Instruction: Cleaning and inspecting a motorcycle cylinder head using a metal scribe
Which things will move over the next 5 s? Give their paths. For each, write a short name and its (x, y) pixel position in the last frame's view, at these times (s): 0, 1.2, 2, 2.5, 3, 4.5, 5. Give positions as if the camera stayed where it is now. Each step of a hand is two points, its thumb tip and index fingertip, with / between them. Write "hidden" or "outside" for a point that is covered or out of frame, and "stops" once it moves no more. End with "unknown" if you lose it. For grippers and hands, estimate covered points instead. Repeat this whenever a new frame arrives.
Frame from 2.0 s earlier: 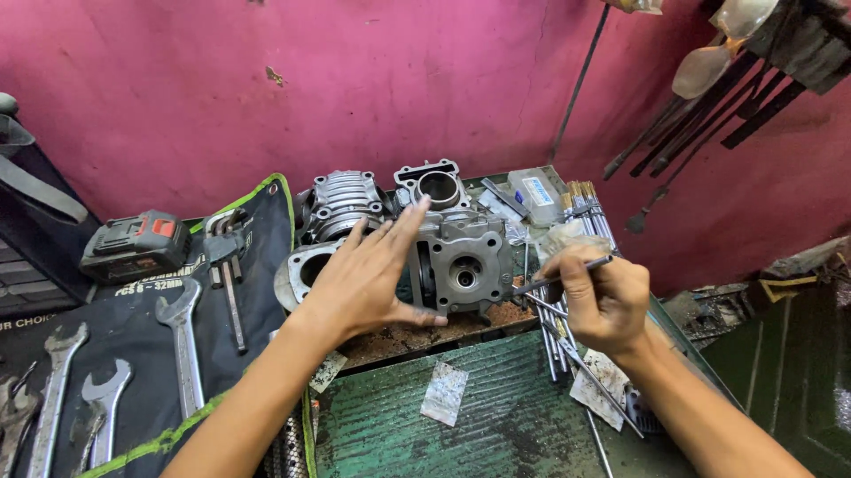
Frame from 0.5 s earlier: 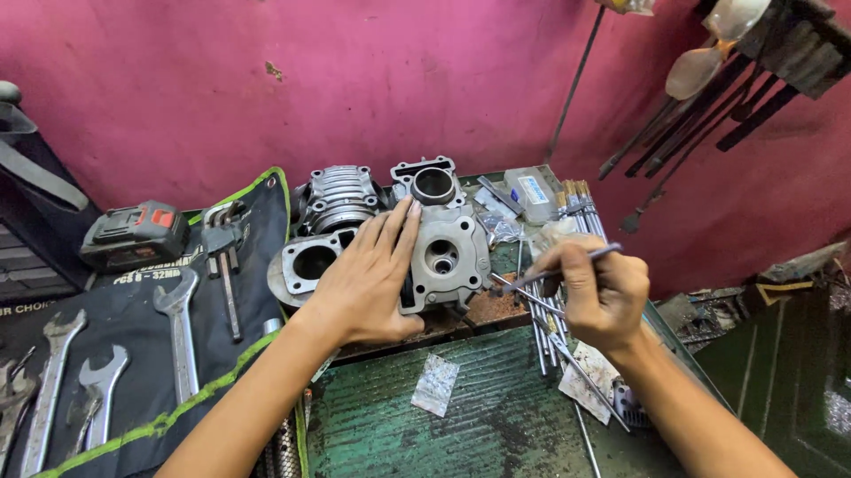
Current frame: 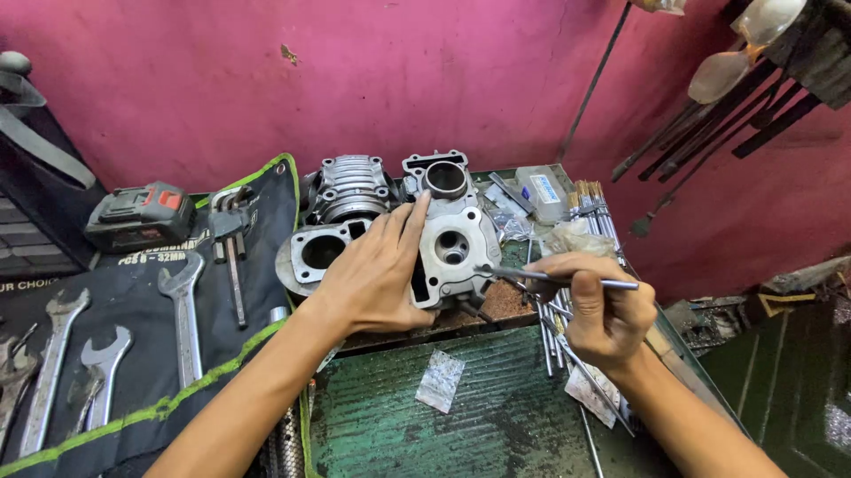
thin silver brush-like scribe tool: (556, 278) (527, 286) (508, 314) (527, 311) (513, 315) (478, 344) (473, 372)
left hand: (430, 319)/(425, 190) (448, 327)/(437, 202) (430, 350)/(425, 201) (428, 352)/(426, 201) (427, 353)/(425, 201) (418, 351)/(425, 204) (417, 356)/(424, 204)
right hand: (585, 271)/(552, 278) (547, 281)/(519, 283) (524, 319)/(499, 307) (546, 311)/(519, 302) (524, 316)/(506, 314) (485, 365)/(468, 342) (473, 405)/(465, 375)

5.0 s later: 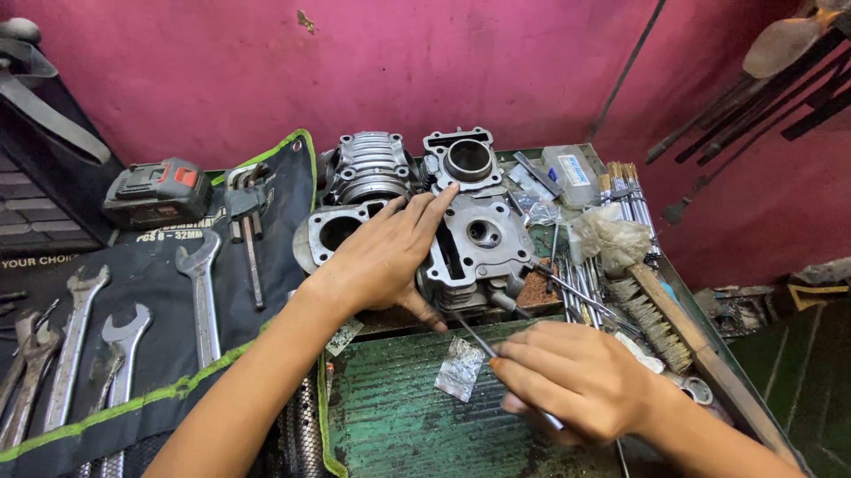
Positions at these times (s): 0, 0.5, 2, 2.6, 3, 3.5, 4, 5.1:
thin silver brush-like scribe tool: (505, 366) (488, 369) (499, 350) (500, 357) (504, 363) (508, 363) (499, 360) (511, 356)
left hand: (440, 343)/(452, 185) (430, 340)/(453, 186) (428, 318)/(455, 199) (435, 322)/(454, 199) stops
right hand: (504, 402)/(496, 369) (475, 406)/(481, 376) (493, 361)/(480, 330) (488, 371)/(483, 335) (489, 362)/(484, 338) (499, 373)/(486, 340) (496, 369)/(476, 335) (498, 358)/(492, 330)

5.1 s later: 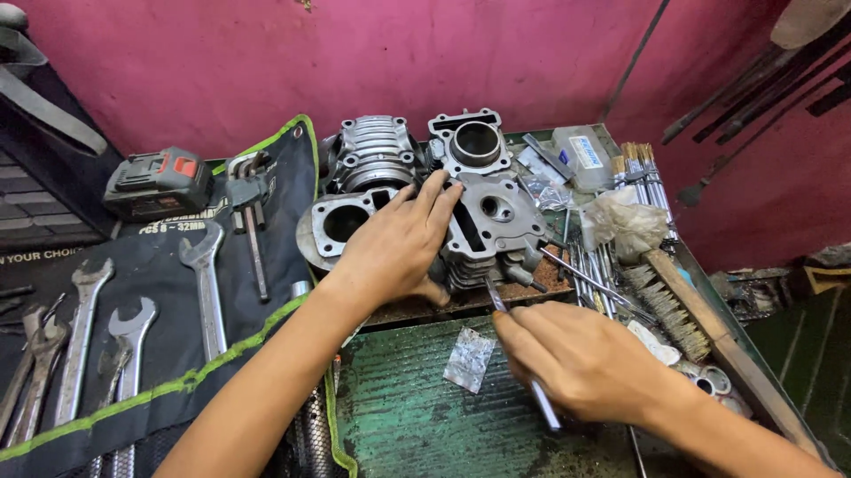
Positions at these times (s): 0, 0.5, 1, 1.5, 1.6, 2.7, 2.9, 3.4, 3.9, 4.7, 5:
thin silver brush-like scribe tool: (520, 348) (550, 337) (555, 318) (558, 324) (541, 339) (507, 358) (510, 363) (502, 362) (517, 376) (568, 330) (584, 331)
left hand: (442, 312)/(457, 185) (441, 312)/(458, 186) (440, 314)/(461, 187) (441, 313)/(458, 186) (441, 313)/(458, 185) (442, 314)/(458, 188) (443, 312)/(456, 188) (443, 309)/(465, 195) (451, 301)/(463, 200) (462, 250)/(460, 195) (460, 252)/(461, 194)
right hand: (507, 351)/(500, 321) (532, 336)/(507, 312) (532, 319)/(514, 301) (545, 315)/(524, 302) (531, 338)/(512, 314) (497, 354)/(487, 326) (505, 369)/(484, 340) (502, 371)/(478, 340) (502, 376)/(493, 349) (544, 319)/(535, 307) (562, 322)/(553, 312)

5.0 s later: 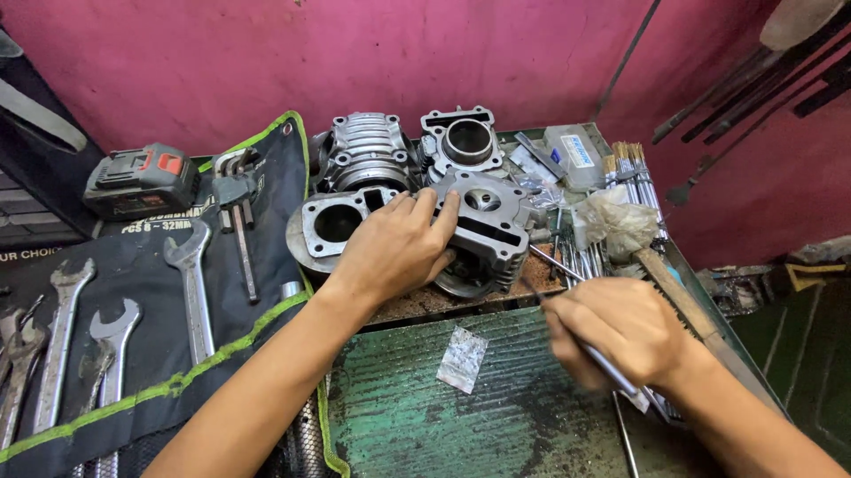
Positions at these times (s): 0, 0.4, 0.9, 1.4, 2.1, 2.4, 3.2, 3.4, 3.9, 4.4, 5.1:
thin silver brush-like scribe tool: (577, 332) (583, 330) (591, 316) (579, 341) (539, 341) (527, 348) (544, 369) (491, 344) (485, 333) (489, 335) (555, 319)
left hand: (452, 252)/(453, 193) (445, 255)/(454, 193) (444, 257)/(455, 191) (438, 255)/(453, 192) (444, 253)/(453, 191) (434, 232)/(455, 189) (437, 258)/(459, 194) (440, 260)/(458, 195) (454, 262)/(459, 196) (450, 261)/(458, 198) (441, 257)/(459, 191)
right hand: (555, 322)/(546, 312) (564, 329)/(556, 303) (580, 302)/(570, 298) (567, 344)/(550, 322) (524, 341)/(517, 316) (507, 344)/(501, 323) (526, 364)/(507, 339) (490, 350)/(473, 322) (477, 343)/(461, 315) (480, 342)/(466, 315) (533, 317)/(521, 305)

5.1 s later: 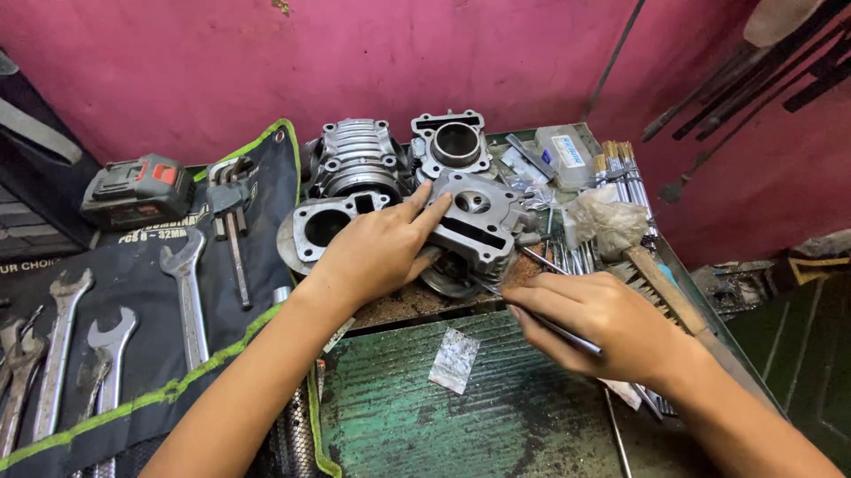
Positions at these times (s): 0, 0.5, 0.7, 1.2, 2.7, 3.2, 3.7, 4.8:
thin silver brush-like scribe tool: (539, 317) (557, 319) (553, 312) (557, 303) (569, 313) (537, 330) (533, 327) (547, 326)
left hand: (430, 258)/(446, 193) (428, 260)/(444, 196) (429, 257)/(447, 195) (433, 272)/(449, 188) (456, 293)/(463, 196) (463, 292)/(460, 194) (461, 298)/(458, 195) (450, 305)/(454, 192)
right hand: (517, 316)/(505, 304) (535, 317)/(528, 314) (531, 312)/(526, 316) (533, 311)/(529, 299) (535, 313)/(518, 298) (510, 335)/(507, 317) (505, 330)/(499, 310) (522, 335)/(537, 323)

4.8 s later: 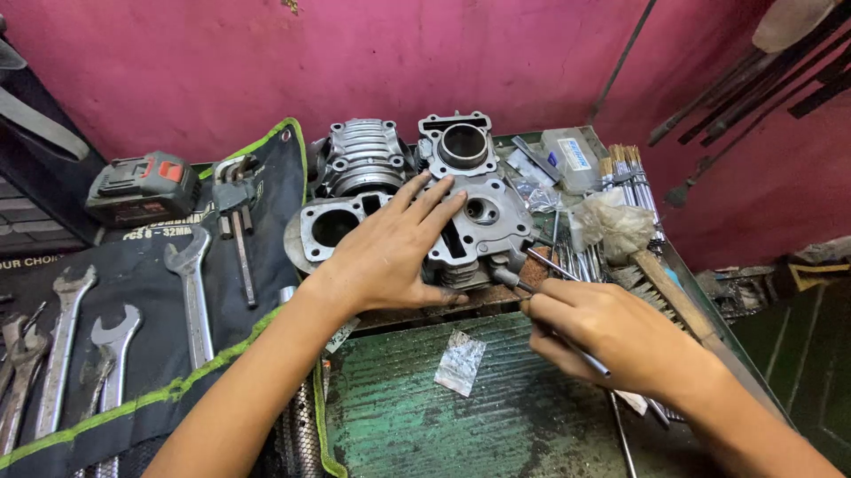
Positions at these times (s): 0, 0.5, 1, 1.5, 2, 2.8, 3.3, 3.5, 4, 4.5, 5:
grey metal cylinder head: (476, 231) (470, 225) (468, 225) (468, 228) (469, 230) (468, 229) (470, 229) (473, 236) (478, 243) (469, 241) (480, 251)
thin silver brush-like scribe tool: (556, 329) (556, 308) (521, 326) (484, 368) (556, 313) (559, 313) (515, 357) (575, 364) (621, 317) (618, 309) (638, 293)
left hand: (457, 307)/(463, 194) (469, 289)/(463, 185) (469, 274)/(462, 204) (468, 270)/(463, 205) (477, 265)/(468, 201) (470, 270)/(465, 206) (470, 272)/(468, 207) (471, 292)/(481, 225) (477, 337)/(514, 249) (476, 306)/(493, 240) (486, 268)/(494, 202)
right hand: (530, 338)/(546, 326) (543, 320)/(539, 297) (513, 328)/(515, 304) (478, 369)/(472, 353) (531, 305)/(537, 306) (534, 306)/(532, 305) (497, 354)/(495, 338) (545, 370)/(559, 371) (598, 289)/(600, 285) (588, 289)/(594, 283) (618, 279)/(629, 251)

